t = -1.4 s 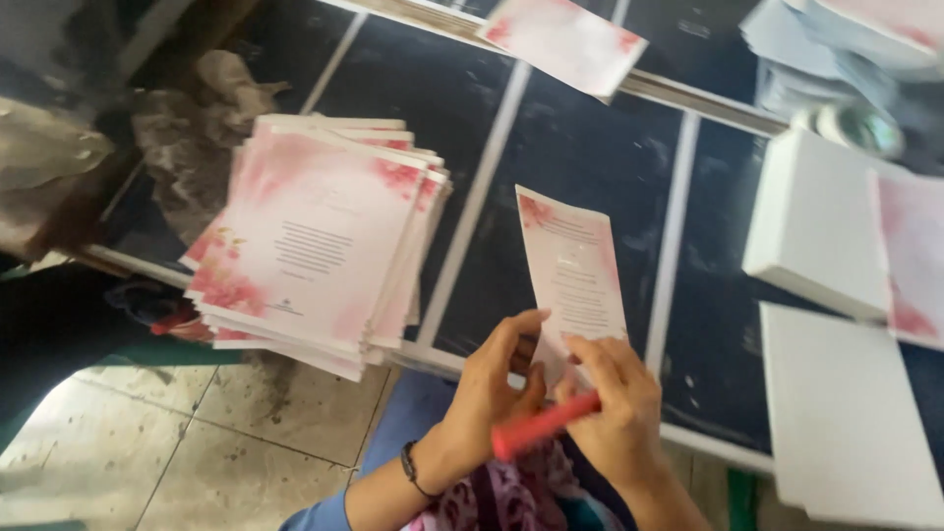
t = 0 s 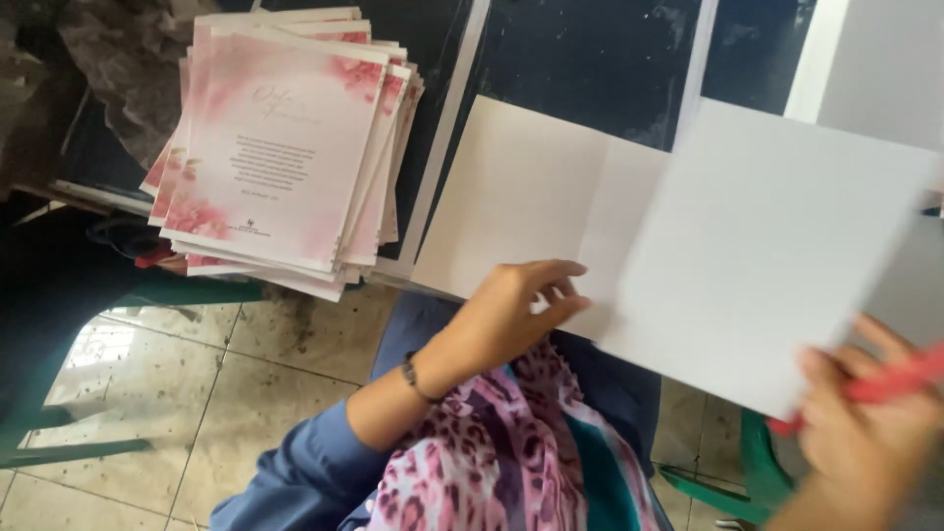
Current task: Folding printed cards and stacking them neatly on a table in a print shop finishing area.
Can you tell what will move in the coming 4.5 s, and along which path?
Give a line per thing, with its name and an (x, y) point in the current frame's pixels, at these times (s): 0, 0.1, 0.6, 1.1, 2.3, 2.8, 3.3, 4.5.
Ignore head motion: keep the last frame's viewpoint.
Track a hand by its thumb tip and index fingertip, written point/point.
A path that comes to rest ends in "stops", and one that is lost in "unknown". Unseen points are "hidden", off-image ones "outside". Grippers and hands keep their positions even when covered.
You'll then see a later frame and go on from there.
pink floral printed card: (568, 229) (557, 223) (566, 232) (563, 227) (630, 216) (626, 223) (626, 215) outside
plain white insert board: (767, 254) (719, 244) (680, 244) (671, 251) hidden hidden hidden hidden
red stick folding tool: (878, 383) (848, 331) (803, 316) (753, 284) hidden (521, 262) (618, 250) outside
pink floral printed card: (276, 150) (276, 150) (276, 150) (276, 150) (276, 150) (276, 150) (276, 150) (367, 176)
left hand: (580, 301)/(585, 274) (587, 304)/(588, 274) (561, 300)/(571, 270) (563, 337)/(577, 326) (616, 398)/(637, 360) (606, 400)/(631, 364) (565, 275)/(546, 224) (378, 57)/outside
right hand: (818, 355)/(863, 323) (760, 327)/(799, 295) (725, 313)/(757, 286) (699, 316)/(732, 292) (634, 313)/(601, 283) (566, 252)/(579, 272) (658, 290)/(633, 242) outside

